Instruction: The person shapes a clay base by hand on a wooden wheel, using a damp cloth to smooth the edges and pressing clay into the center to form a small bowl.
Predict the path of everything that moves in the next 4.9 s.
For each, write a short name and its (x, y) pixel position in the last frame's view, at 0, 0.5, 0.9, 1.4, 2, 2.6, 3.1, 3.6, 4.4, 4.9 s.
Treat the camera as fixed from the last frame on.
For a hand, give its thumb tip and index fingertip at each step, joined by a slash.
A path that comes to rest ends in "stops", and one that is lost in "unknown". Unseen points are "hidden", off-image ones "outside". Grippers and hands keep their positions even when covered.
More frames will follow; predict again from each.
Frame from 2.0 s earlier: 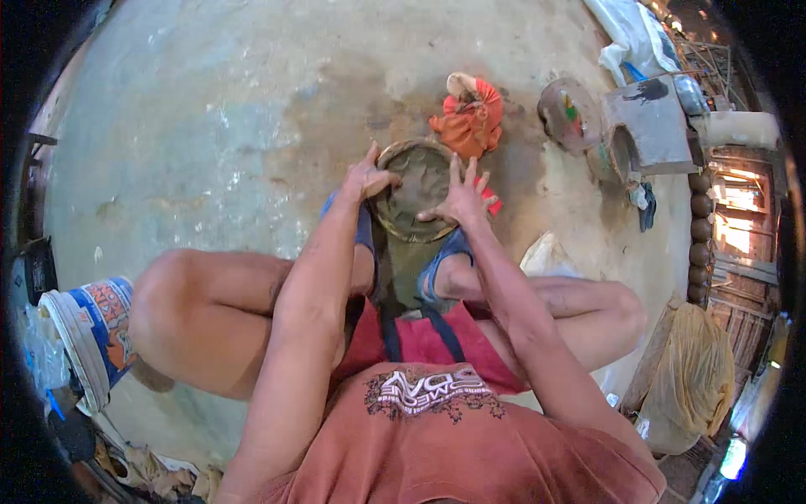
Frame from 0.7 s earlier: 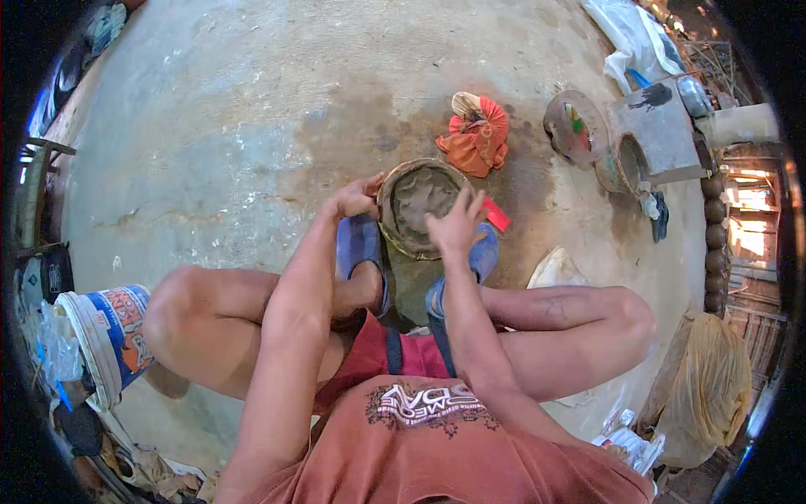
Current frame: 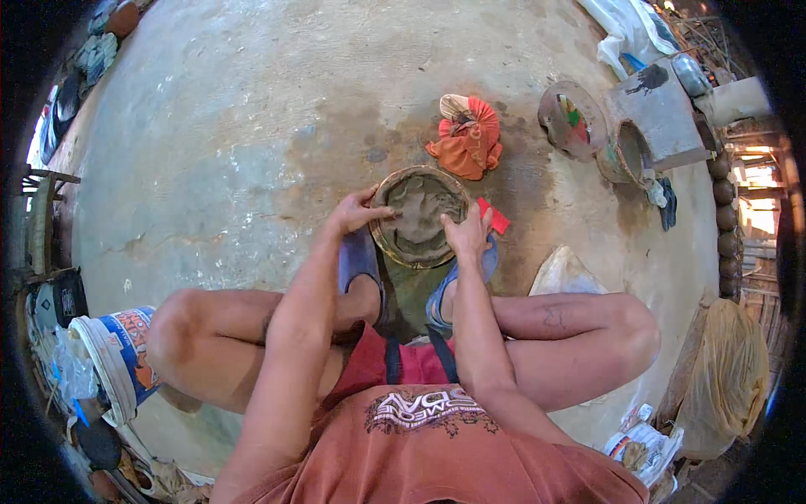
round wooden wheel with clay: (421, 217) (417, 217) (402, 210) (407, 219) (415, 219) (416, 217) (418, 222) (419, 222) (418, 219) (412, 219)
left hand: (392, 217)/(382, 188) (383, 214)/(373, 188) (367, 211)/(366, 192) (367, 217)/(367, 194) (386, 203)/(368, 191) (395, 194)/(373, 182) (401, 193)/(379, 183) (420, 195)/(410, 167) (423, 218)/(425, 171) (428, 222)/(430, 173)
right hand: (442, 220)/(475, 203) (433, 216)/(469, 204) (450, 187)/(470, 194) (447, 198)/(470, 203) (445, 198)/(470, 200) (446, 196)/(471, 196) (419, 178)/(440, 179) (419, 178)/(441, 186) (434, 177)/(450, 185) (455, 185)/(463, 202)

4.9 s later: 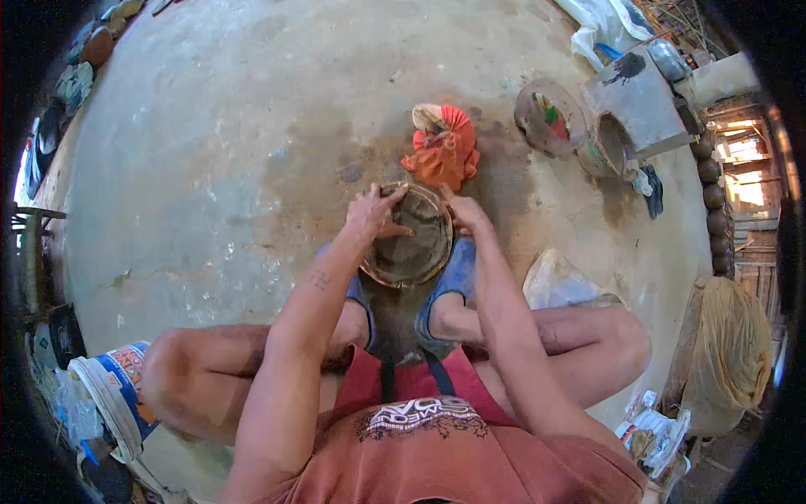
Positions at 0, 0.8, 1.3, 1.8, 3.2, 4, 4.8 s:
left hand: (420, 237)/(420, 187) (417, 216)/(399, 165) (408, 241)/(393, 195) (424, 242)/(409, 184) (441, 261)/(434, 202) (449, 258)/(425, 199) (391, 244)/(368, 194)
right hand: (446, 196)/(455, 213) (450, 211)/(462, 220) (436, 206)/(456, 210) (436, 207)/(455, 213) (434, 212)/(451, 216) (439, 237)/(452, 223) (435, 256)/(460, 218)

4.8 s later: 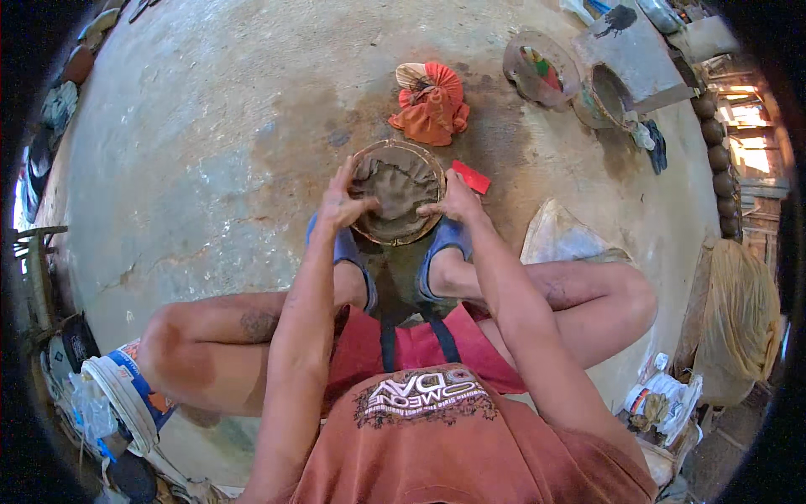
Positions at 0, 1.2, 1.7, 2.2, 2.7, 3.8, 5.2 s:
left hand: (387, 207)/(361, 160) (399, 227)/(366, 166) (384, 235)/(365, 167) (374, 215)/(347, 161) (388, 209)/(352, 158) (398, 205)/(357, 163) (389, 176)/(369, 157)
right hand: (431, 216)/(455, 178) (413, 227)/(458, 173) (400, 232)/(445, 175) (400, 209)/(450, 162) (400, 202)/(449, 154) (407, 206)/(454, 173) (425, 163)/(439, 151)

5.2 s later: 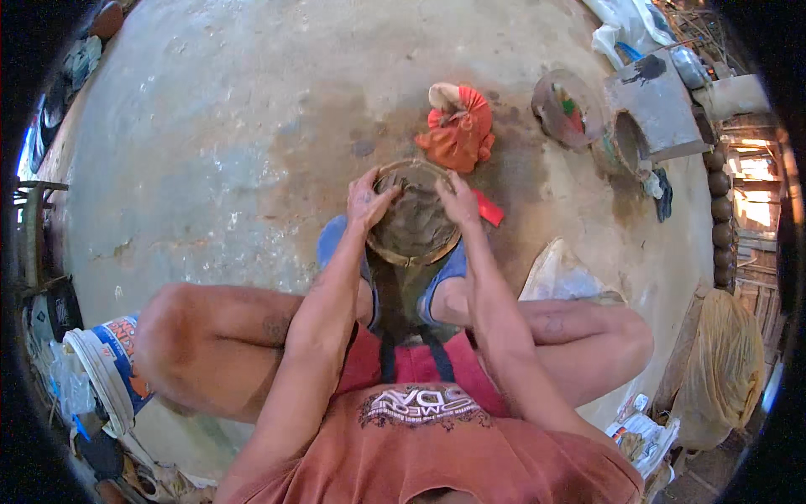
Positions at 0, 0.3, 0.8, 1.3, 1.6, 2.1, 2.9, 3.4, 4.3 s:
left hand: (397, 192)/(379, 170) (400, 195)/(380, 166) (386, 236)/(377, 177) (394, 198)/(383, 175) (406, 195)/(391, 175) (392, 222)/(389, 182) (425, 158)/(428, 165) (422, 145)/(428, 166) (424, 156)/(429, 167)
right hand: (436, 184)/(450, 173) (439, 186)/(457, 173) (430, 206)/(467, 172) (429, 205)/(464, 171) (433, 205)/(467, 174) (370, 131)/(385, 99) (465, 111)/(463, 104) (468, 143)/(444, 165) (456, 162)/(440, 169)

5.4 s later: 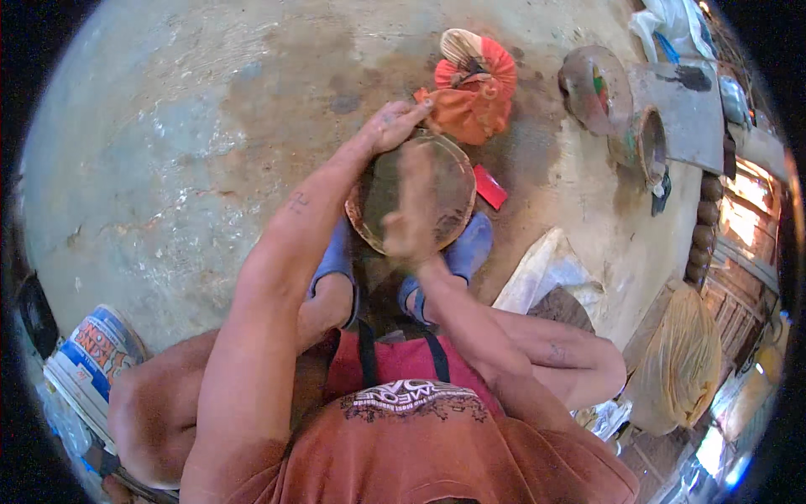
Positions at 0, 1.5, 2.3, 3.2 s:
right hand: (385, 213)/(404, 158) (409, 157)/(449, 115) (414, 144)/(459, 99) (467, 176)/(504, 146)

